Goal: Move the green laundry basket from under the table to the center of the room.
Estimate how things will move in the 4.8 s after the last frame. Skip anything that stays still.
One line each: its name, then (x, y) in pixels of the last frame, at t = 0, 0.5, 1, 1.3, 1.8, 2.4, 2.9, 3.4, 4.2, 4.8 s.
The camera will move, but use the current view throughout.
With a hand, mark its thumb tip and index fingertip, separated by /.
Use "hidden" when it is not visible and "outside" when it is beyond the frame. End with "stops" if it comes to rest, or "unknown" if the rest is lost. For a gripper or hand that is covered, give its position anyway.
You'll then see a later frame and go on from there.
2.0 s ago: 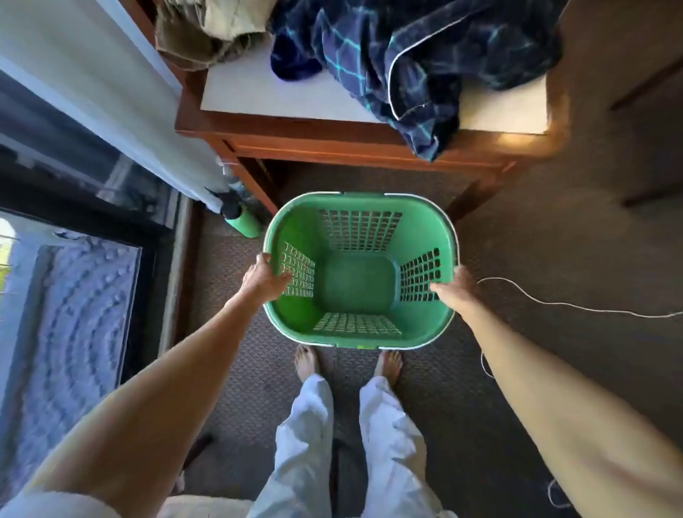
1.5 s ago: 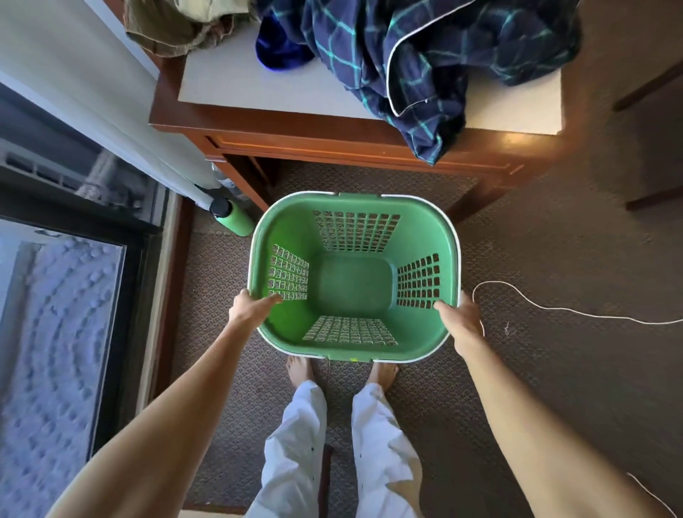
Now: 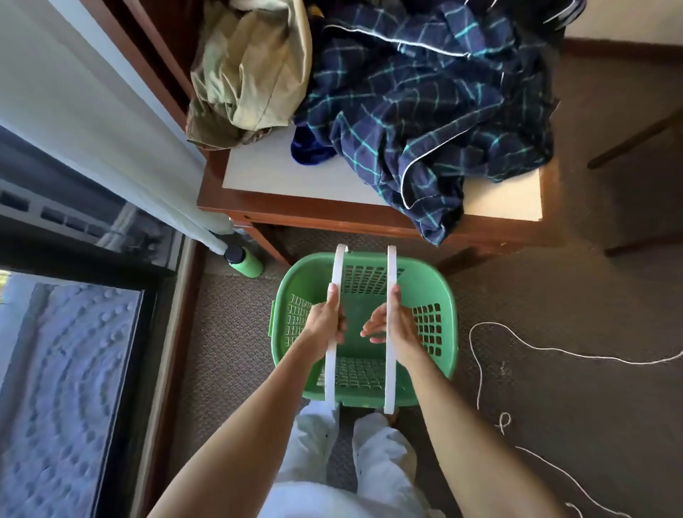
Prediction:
green laundry basket: (364, 329) (388, 354) (563, 441) outside outside outside outside outside outside (585, 3)
left hand: (335, 283)/(345, 318) (377, 296)/(369, 336) (547, 369)/(553, 419) (663, 371)/(672, 419) outside outside outside outside outside outside
right hand: (397, 284)/(371, 320) (444, 307)/(428, 348) (616, 380)/(599, 428) outside outside outside outside outside outside outside

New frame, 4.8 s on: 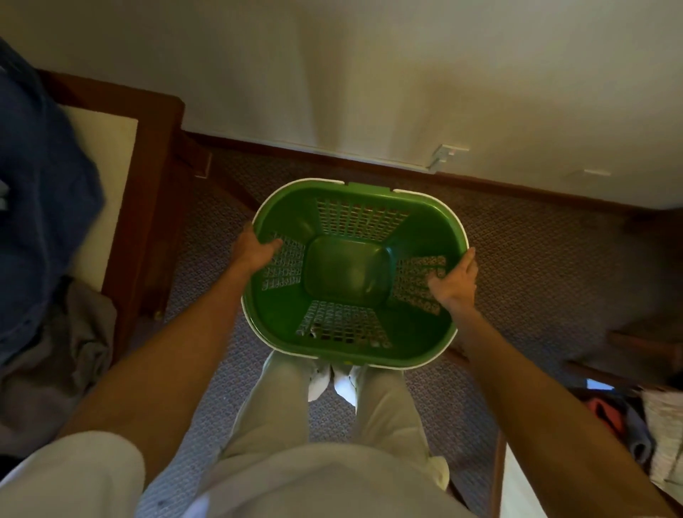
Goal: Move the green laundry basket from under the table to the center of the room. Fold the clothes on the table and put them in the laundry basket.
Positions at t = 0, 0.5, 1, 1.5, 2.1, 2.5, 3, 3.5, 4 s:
green laundry basket: (354, 273) (330, 281) (330, 281) hidden hidden hidden hidden hidden hidden
left hand: (281, 241)/(259, 229) (119, 348)/(91, 323) outside outside outside outside unknown
right hand: (428, 275)/(474, 251) (266, 299)/(276, 256) outside outside outside outside unknown

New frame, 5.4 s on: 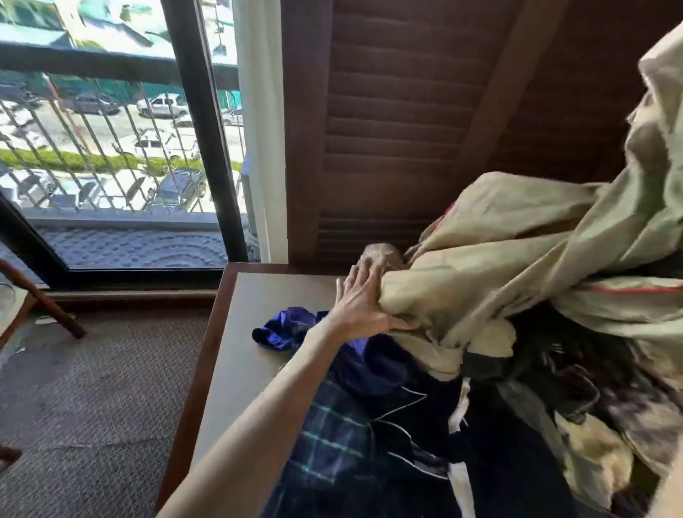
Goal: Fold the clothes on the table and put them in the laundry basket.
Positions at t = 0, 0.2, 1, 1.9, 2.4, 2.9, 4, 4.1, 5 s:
navy plaid pajama garment: (326, 443) (326, 443) (326, 443) (326, 443) (321, 445) (313, 454) outside outside outside
khaki trousers: (534, 256) (538, 258) (467, 346) (443, 381) (419, 387) (408, 383) outside hidden outside
royal blue satin garment: (331, 344) (331, 344) (331, 312) (275, 306) stops
left hand: (413, 320)/(387, 256) (450, 360)/(453, 350) (308, 293)/(308, 284) (418, 409)/(408, 354) (369, 392)/(343, 349) (349, 381)/(328, 371) outside outside outside
right hand: (646, 157)/(657, 145) (563, 233)/(579, 236) (452, 377)/(455, 367) (438, 338)/(459, 325) (375, 414)/(414, 375) (373, 403)/(398, 408) outside unknown

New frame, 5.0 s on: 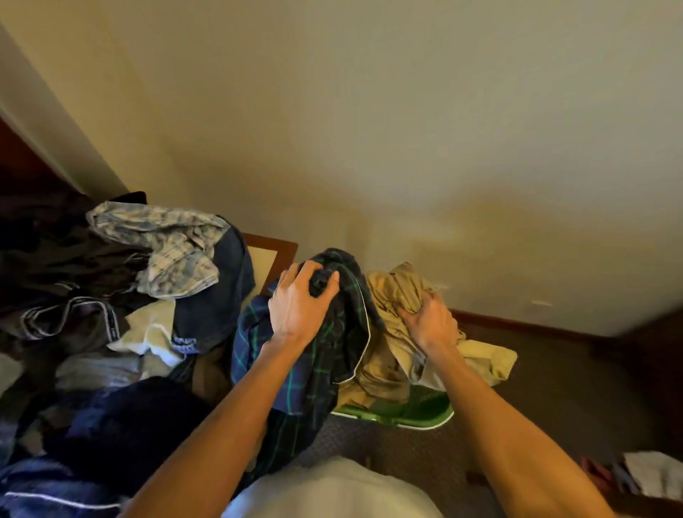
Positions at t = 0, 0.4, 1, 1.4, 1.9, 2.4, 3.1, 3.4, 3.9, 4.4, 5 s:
navy plaid pajama garment: (304, 342) (340, 335) (365, 367) (365, 367) (365, 367) (365, 367) hidden hidden hidden hidden hidden
khaki trousers: (406, 331) (396, 381) (314, 396) (315, 393) (324, 399) (373, 354) (363, 382) stops
navy garment with white stripes: (107, 449) (107, 449) (107, 449) (107, 449) (107, 449) (107, 449) (107, 449) (88, 516) outside (50, 510) outside
left hand: (335, 273)/(320, 273) (372, 271)/(356, 267) (310, 364)/(308, 365) (310, 400)/(298, 389) (332, 386)/(327, 383) (350, 375)/(336, 357) outside outside outside outside outside
right hand: (395, 305)/(414, 303) (408, 328)/(425, 317) (385, 385)/(388, 377) (335, 398)/(339, 386) (335, 388)/(335, 393) (399, 345)/(404, 346) outside/(114, 467) outside/(97, 479) outside outside outside

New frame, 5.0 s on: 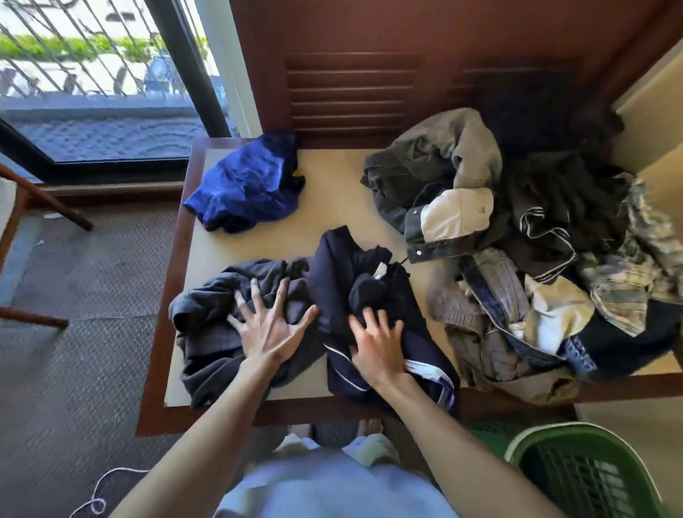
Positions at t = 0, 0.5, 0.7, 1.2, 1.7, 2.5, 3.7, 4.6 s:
navy garment with white stripes: (374, 320) (396, 336) (397, 335) (396, 325) (392, 335) (377, 326) outside outside
plain gray garment: (245, 326) (241, 331) (241, 331) (241, 331) (241, 331) (252, 323) outside outside
left hand: (315, 308)/(282, 279) (392, 323)/(371, 288) (388, 331)/(378, 296) (378, 320)/(383, 289) (358, 320)/(373, 288) (298, 300)/(270, 281) outside outside
right hand: (358, 359)/(355, 331) (456, 351)/(474, 360) (446, 333)/(466, 338) (340, 362)/(342, 331) (363, 324)/(382, 281) (341, 317)/(368, 295) outside outside

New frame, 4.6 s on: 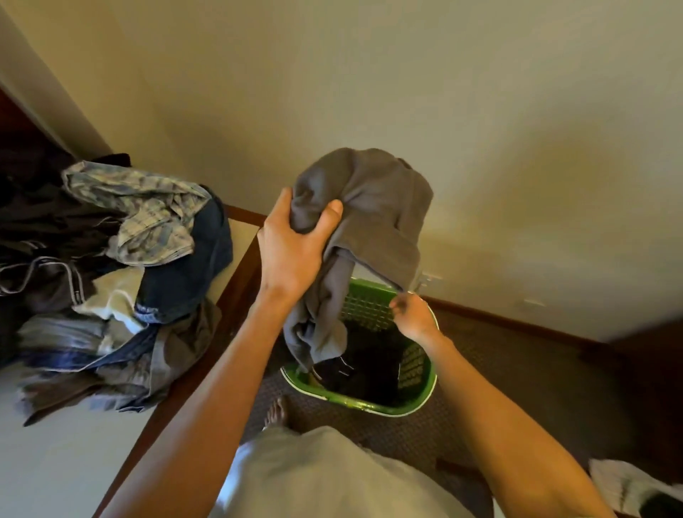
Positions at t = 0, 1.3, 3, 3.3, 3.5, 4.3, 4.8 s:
plain gray garment: (352, 235) (330, 368) hidden hidden hidden hidden hidden
left hand: (334, 201)/(318, 199) (168, 380)/(152, 363) unknown
right hand: (398, 309)/(391, 312) (244, 349)/(242, 345) outside outside outside outside outside

